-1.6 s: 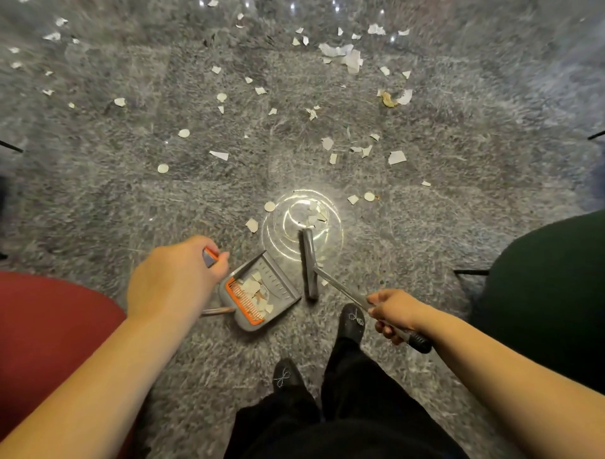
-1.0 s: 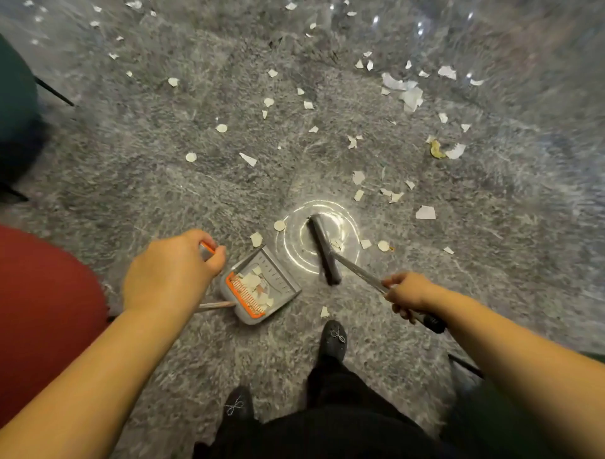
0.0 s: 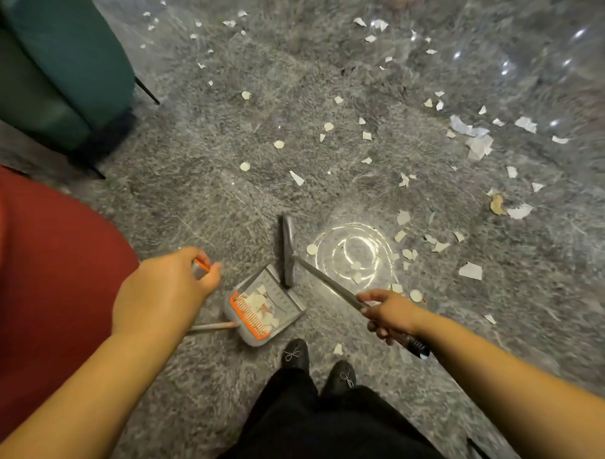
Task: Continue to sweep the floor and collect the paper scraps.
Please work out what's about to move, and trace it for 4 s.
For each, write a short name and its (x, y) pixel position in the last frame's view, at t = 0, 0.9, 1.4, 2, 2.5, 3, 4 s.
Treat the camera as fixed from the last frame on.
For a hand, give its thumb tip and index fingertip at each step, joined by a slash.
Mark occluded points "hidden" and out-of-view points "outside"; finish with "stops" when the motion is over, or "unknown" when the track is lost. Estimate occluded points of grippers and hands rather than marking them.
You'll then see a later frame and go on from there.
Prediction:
gray and orange long-handled dustpan: (264, 306) (339, 290) (401, 328) (365, 453) (421, 359) (512, 260) (519, 242)
gray broom with metal handle: (294, 256) (375, 251) (414, 277) (385, 385) (421, 312) (506, 236) (511, 273)
left hand: (223, 261)/(209, 266) (294, 273)/(281, 281) (348, 304)/(335, 314) (305, 426)/(286, 434) (383, 328)/(364, 335) (471, 235)/(453, 239) (502, 201)/(482, 200)
right hand: (363, 309)/(357, 297) (442, 283)/(429, 277) (487, 318)/(474, 308) (478, 414)/(458, 399) (517, 340)/(495, 330) (592, 265)/(571, 261) outside/(594, 322)

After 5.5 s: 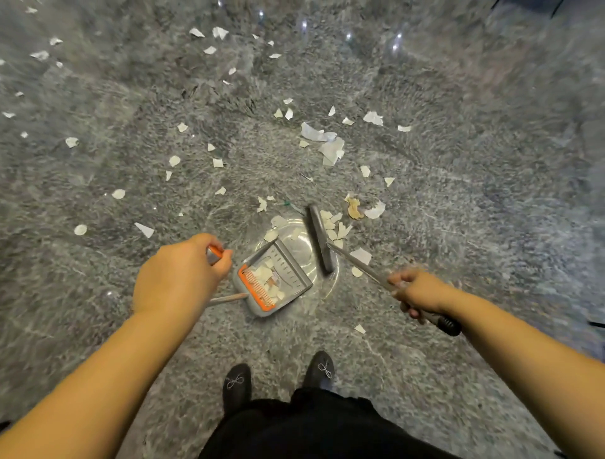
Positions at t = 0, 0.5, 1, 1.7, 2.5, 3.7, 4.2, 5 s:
gray and orange long-handled dustpan: (272, 278) (265, 269) (277, 278) (296, 260) (297, 196) (249, 206) (250, 193) (259, 179)
gray broom with metal handle: (327, 243) (347, 272) (366, 333) (363, 283) (350, 196) (294, 200) (316, 174) (285, 188)
yellow-brown scrap: (354, 207) (354, 207) (354, 207) (354, 207) (341, 157) hidden hidden hidden
squarish white paper scrap: (360, 256) (360, 256) (360, 256) (360, 256) (335, 189) (270, 202) (264, 182) hidden
left hand: (231, 248)/(221, 250) (246, 219)/(237, 220) (274, 221)/(266, 222) (295, 201)/(283, 202) (269, 152)/(259, 156) (229, 151)/(219, 153) (238, 142)/(225, 148) (231, 129)/(220, 133)
right hand: (397, 294)/(389, 280) (368, 352)/(361, 345) (350, 419)/(343, 405) (352, 346)/(348, 339) (383, 240)/(377, 238) (343, 253)/(338, 244) (366, 215)/(361, 210) (346, 205)/(340, 204)

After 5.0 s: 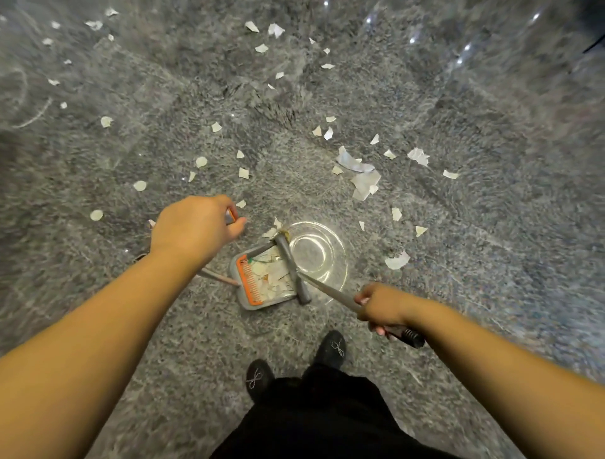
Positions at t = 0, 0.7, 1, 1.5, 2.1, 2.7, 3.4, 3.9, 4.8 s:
gray and orange long-handled dustpan: (267, 276) (210, 304) (188, 294) (194, 258) (178, 275) (131, 336) (176, 349) (308, 288) (433, 235)
gray broom with metal handle: (298, 272) (280, 268) (279, 247) (264, 211) (213, 261) (233, 271) (207, 311) (335, 258) (504, 241)
yellow-brown scrap: hidden (238, 248) (238, 248) (233, 215) (177, 282) (126, 340) (166, 356) (295, 295) (428, 234)
left hand: (246, 213)/(233, 212) (162, 240)/(152, 245) (137, 234)/(122, 239) (143, 199)/(127, 208) (120, 229)/(107, 237) (66, 290)/(52, 296) (138, 296)/(128, 298) (273, 240)/(260, 237) (431, 171)/(415, 169)
right hand: (363, 314)/(356, 306) (342, 322)/(341, 309) (337, 290)/(334, 281) (321, 224)/(320, 231) (291, 279)/(285, 270) (297, 308)/(295, 296) (286, 354)/(282, 336) (405, 329)/(396, 311) (547, 293)/(545, 294)

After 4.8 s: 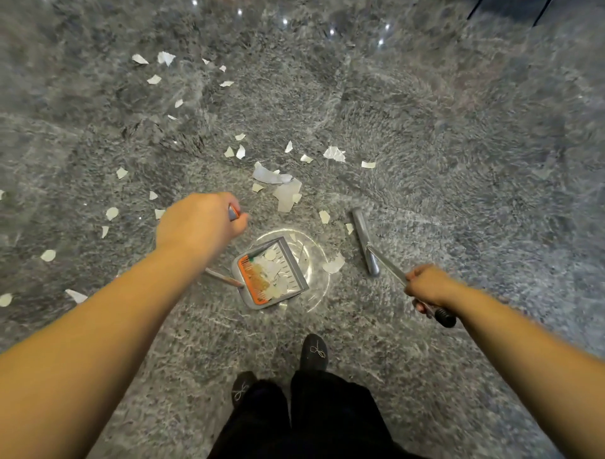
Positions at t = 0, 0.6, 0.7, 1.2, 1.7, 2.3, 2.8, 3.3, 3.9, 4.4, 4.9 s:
gray and orange long-handled dustpan: (270, 274) (243, 274) (238, 276) (203, 269) (217, 220) (222, 196) (198, 223) (180, 204) (182, 127) (177, 110) (173, 124)
gray broom with metal handle: (370, 247) (269, 280) (265, 284) (277, 238) (314, 167) (290, 178) (228, 227) (230, 173) (243, 89) (227, 103) (205, 132)
yellow-brown scrap: (257, 277) (223, 275) (215, 278) (174, 274) (200, 221) (211, 199) (183, 225) (165, 210) (172, 130) (169, 115) (161, 124)
long curved white paper scrap: (270, 176) (270, 176) (270, 176) (270, 176) (270, 176) (260, 170) (254, 171) (254, 171) (254, 171) (247, 178) (241, 185)
large grayish paper scrap: (287, 194) (287, 194) (287, 194) (287, 194) (287, 194) (259, 174) (203, 228) (241, 189) (241, 189) (236, 189) (225, 214)
left hand: (247, 209)/(236, 209) (237, 205)/(227, 208) (228, 208)/(218, 210) (161, 198)/(151, 203) (171, 157)/(161, 164) (173, 160)/(161, 168) (156, 175)/(148, 182) (108, 170)/(101, 183) (128, 80)/(121, 93) (125, 71)/(117, 83) (123, 77)/(115, 88)
right hand: (415, 292)/(412, 295) (335, 325)/(328, 313) (331, 332)/(324, 320) (335, 299)/(331, 283) (363, 201)/(360, 198) (338, 212)/(335, 210) (297, 249)/(293, 248) (302, 202)/(298, 193) (300, 105)/(295, 102) (282, 108)/(278, 113) (267, 141)/(263, 141)

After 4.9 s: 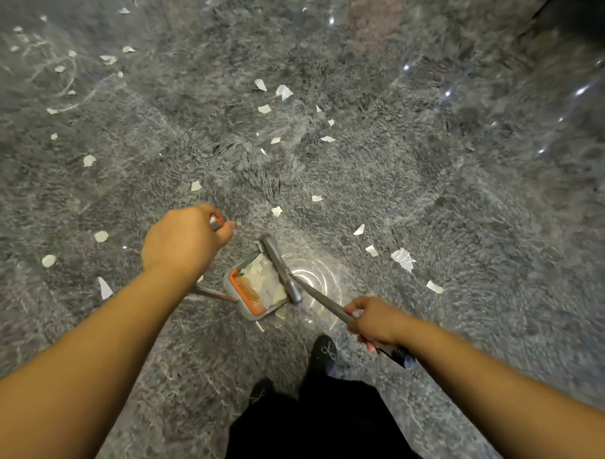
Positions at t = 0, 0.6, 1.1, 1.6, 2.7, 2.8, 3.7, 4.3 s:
gray and orange long-handled dustpan: (259, 285) (249, 327) (233, 329) (227, 328) (222, 347) (224, 345) (271, 312) (343, 301)
gray broom with metal handle: (288, 274) (318, 302) (290, 297) (232, 333) (300, 322) (303, 323) (347, 296) (442, 290)
yellow-brown scrap: (247, 289) (234, 333) (218, 334) hidden hidden hidden hidden hidden
long curved white paper scrap: (297, 266) (286, 276) (273, 269) hidden (238, 297) (241, 296) (266, 282) (309, 278)
left hand: (232, 219)/(219, 225) (211, 253)/(200, 250) (213, 246)/(196, 242) (210, 247)/(190, 251) (185, 270)/(172, 271) (183, 266)/(169, 270) (257, 247)/(243, 246) (315, 229)/(299, 230)
right hand: (350, 325)/(345, 313) (375, 376)/(370, 363) (336, 354)/(334, 355) (312, 394)/(305, 370) (354, 384)/(354, 371) (355, 380)/(351, 371) (407, 369)/(403, 351) (466, 369)/(463, 361)

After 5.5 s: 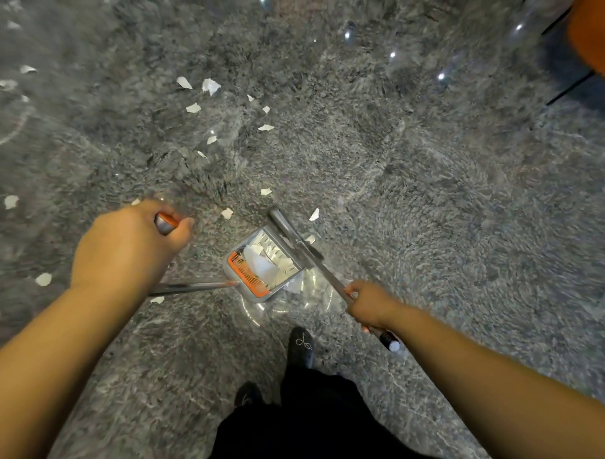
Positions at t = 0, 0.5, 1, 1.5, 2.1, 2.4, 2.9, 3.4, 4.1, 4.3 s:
gray and orange long-handled dustpan: (264, 263) (174, 320) (181, 315) (174, 314) (108, 382) (83, 395) (102, 319) (112, 318) (123, 395) (135, 392)
gray broom with metal handle: (300, 241) (263, 235) (305, 200) (283, 219) (224, 282) (217, 242) (209, 201) (208, 237) (231, 299) (259, 301)
long curved white paper scrap: (260, 263) (170, 322) (179, 315) (173, 316) (106, 383) (80, 397) (101, 321) (111, 320) (120, 397) (133, 394)
left hand: (195, 218)/(182, 224) (80, 295)/(65, 303) (59, 317)/(43, 330) (47, 328)/(40, 336) (20, 378)/outside (4, 383)/outside (28, 332)/(7, 345) (36, 322)/(23, 331) (78, 346)/(69, 345) (98, 330)/(91, 326)
right hand: (352, 306)/(345, 293) (327, 296)/(324, 275) (337, 263)/(337, 254) (317, 277)/(321, 268) (274, 356)/(276, 337) (265, 315)/(269, 297) (253, 221)/(253, 227) (283, 273)/(282, 267) (300, 382)/(300, 364) (306, 369)/(300, 361)

